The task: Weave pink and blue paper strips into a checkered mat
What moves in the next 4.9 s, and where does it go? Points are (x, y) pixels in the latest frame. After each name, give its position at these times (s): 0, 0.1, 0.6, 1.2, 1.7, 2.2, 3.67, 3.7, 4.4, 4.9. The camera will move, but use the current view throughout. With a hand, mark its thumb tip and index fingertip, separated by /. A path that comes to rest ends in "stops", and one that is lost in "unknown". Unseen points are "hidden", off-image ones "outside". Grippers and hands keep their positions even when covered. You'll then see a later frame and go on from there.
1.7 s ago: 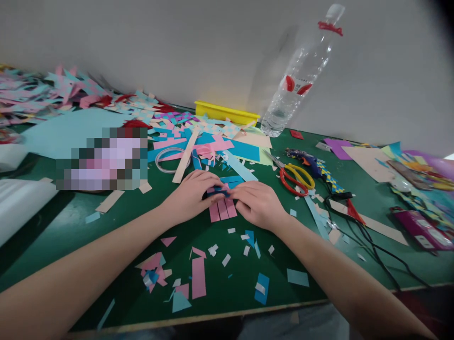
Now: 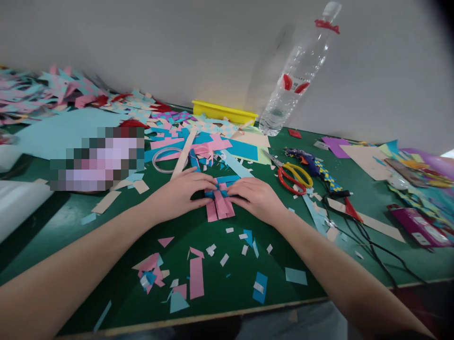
pink and blue woven paper mat: (219, 196) (219, 196) (219, 196) (219, 197) (219, 196) (219, 196) (220, 195) (220, 195) (221, 194) (218, 181)
left hand: (214, 201)/(217, 193) (213, 201)/(217, 194) (212, 202)/(218, 194) (213, 202)/(216, 193) (212, 201)/(209, 198) (212, 201)/(209, 198) (214, 195)/(216, 189) (215, 194)/(216, 187) (216, 199)/(219, 171) (211, 182)/(210, 160)
right hand: (229, 200)/(227, 197) (229, 200)/(227, 197) (230, 197)/(227, 196) (228, 199)/(225, 196) (227, 197)/(224, 197) (227, 198)/(219, 198) (244, 188)/(233, 196) (245, 186)/(235, 193) (251, 177)/(244, 168) (238, 181)/(240, 163)

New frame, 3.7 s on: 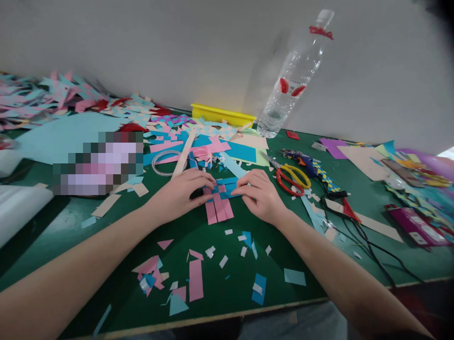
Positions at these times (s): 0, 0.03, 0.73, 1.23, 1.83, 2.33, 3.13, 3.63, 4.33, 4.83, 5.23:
pink and blue woven paper mat: (219, 197) (219, 197) (219, 196) (217, 183) (218, 186) (216, 188) (208, 196) (206, 193) (207, 189) (213, 204) (215, 204)
left hand: (213, 197)/(215, 192) (213, 196)/(215, 189) (215, 201)/(218, 173) (210, 184)/(209, 163) (217, 189)/(217, 183) (217, 193)/(214, 187) (215, 191)/(206, 197) (211, 188)/(206, 192) (213, 185)/(211, 186) (215, 214)/(224, 213) (208, 215)/(215, 190)
right hand: (243, 190)/(232, 197) (243, 188)/(233, 195) (249, 179)/(242, 170) (236, 183)/(238, 165) (230, 193)/(231, 200) (226, 198)/(227, 203) (225, 205)/(224, 202) (226, 203)/(225, 202) (227, 201)/(224, 188) (235, 195)/(225, 195) (240, 189)/(225, 184)

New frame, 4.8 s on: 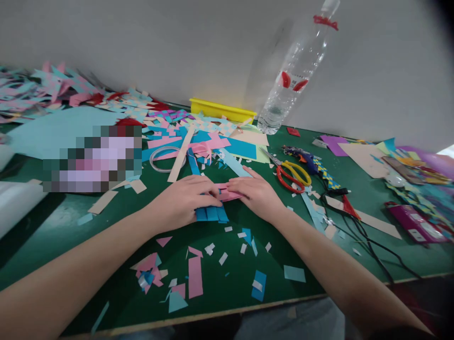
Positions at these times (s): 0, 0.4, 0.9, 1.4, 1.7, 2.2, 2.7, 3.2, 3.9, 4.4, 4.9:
left hand: (214, 211)/(224, 210) (208, 212)/(215, 187) (206, 206)/(203, 184) (205, 204)/(203, 187) (207, 201)/(208, 177) (209, 201)/(212, 185) (206, 192)/(205, 181) (204, 189)/(205, 180) (205, 188)/(206, 184) (206, 189)/(209, 183) (207, 208)/(212, 182)
right hand: (235, 192)/(225, 192) (240, 186)/(225, 181) (225, 201)/(216, 189) (226, 201)/(220, 194) (226, 201)/(223, 195) (226, 201)/(223, 198) (226, 206)/(219, 195) (225, 209)/(217, 196) (225, 209)/(216, 197) (226, 208)/(218, 201) (227, 206)/(224, 199)

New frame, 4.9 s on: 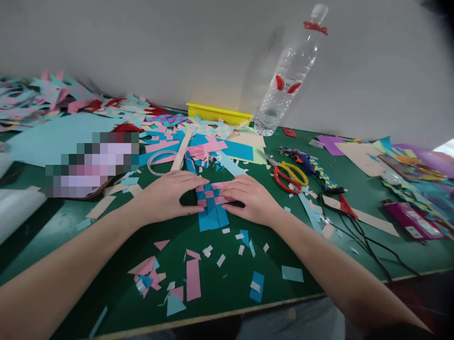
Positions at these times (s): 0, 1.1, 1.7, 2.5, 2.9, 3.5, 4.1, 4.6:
left hand: (204, 210)/(209, 184) (205, 206)/(205, 179) (204, 205)/(206, 179) (204, 205)/(205, 183) (206, 205)/(201, 191) (205, 206)/(210, 187) (203, 207)/(209, 187) (203, 208)/(207, 195)
right hand: (224, 207)/(220, 201) (224, 203)/(223, 201) (224, 205)/(217, 190) (223, 206)/(218, 190) (223, 206)/(219, 191) (223, 206)/(219, 201) (223, 205)/(217, 199) (222, 205)/(216, 199)

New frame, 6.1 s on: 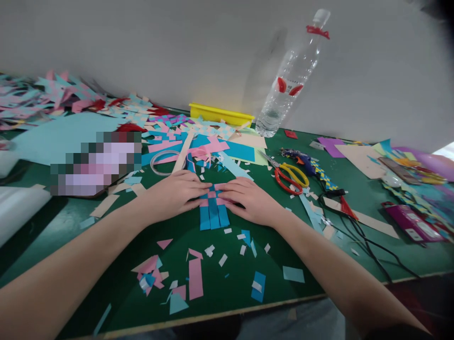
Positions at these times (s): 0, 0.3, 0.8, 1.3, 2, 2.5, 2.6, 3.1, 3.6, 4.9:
roll of white tape: (166, 163) (166, 163) (166, 163) (166, 163) (166, 163) (167, 164) (168, 164) (167, 163) (166, 155) (203, 165)
left hand: (207, 202)/(213, 194) (208, 203)/(214, 193) (207, 203)/(214, 194) (205, 206)/(213, 196) (193, 177)/(199, 172) (181, 168)/(172, 169) (180, 168)/(174, 167) (170, 171)/(174, 164) (172, 161)/(181, 155) (208, 184)/(215, 180)
right hand: (225, 205)/(217, 201) (225, 205)/(220, 200) (225, 205)/(221, 201) (225, 204)/(224, 203) (228, 199)/(222, 190) (232, 196)/(224, 190) (232, 195)/(224, 189) (233, 195)/(225, 190) (233, 195)/(225, 191) (226, 209)/(215, 196)

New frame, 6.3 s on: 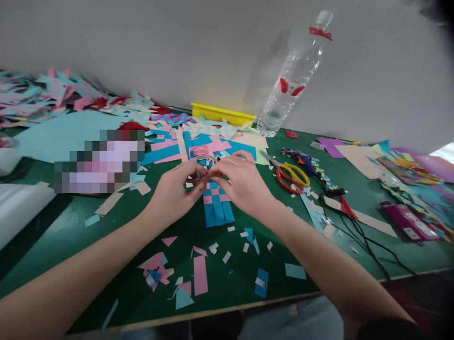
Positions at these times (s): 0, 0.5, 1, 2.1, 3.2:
roll of white tape: (203, 165) (203, 166) (191, 169) stops
small piece of white tape: hidden hidden (205, 170) (218, 187) (227, 190)
left hand: (205, 180)/(206, 179) (205, 177)/(204, 178) (198, 168)/(199, 171) (217, 186)/(214, 193) (219, 201)/(222, 195)
right hand: (216, 174)/(213, 181) (214, 170)/(208, 178) (215, 170)/(215, 174) (224, 195)/(223, 185) (235, 184)/(229, 180)

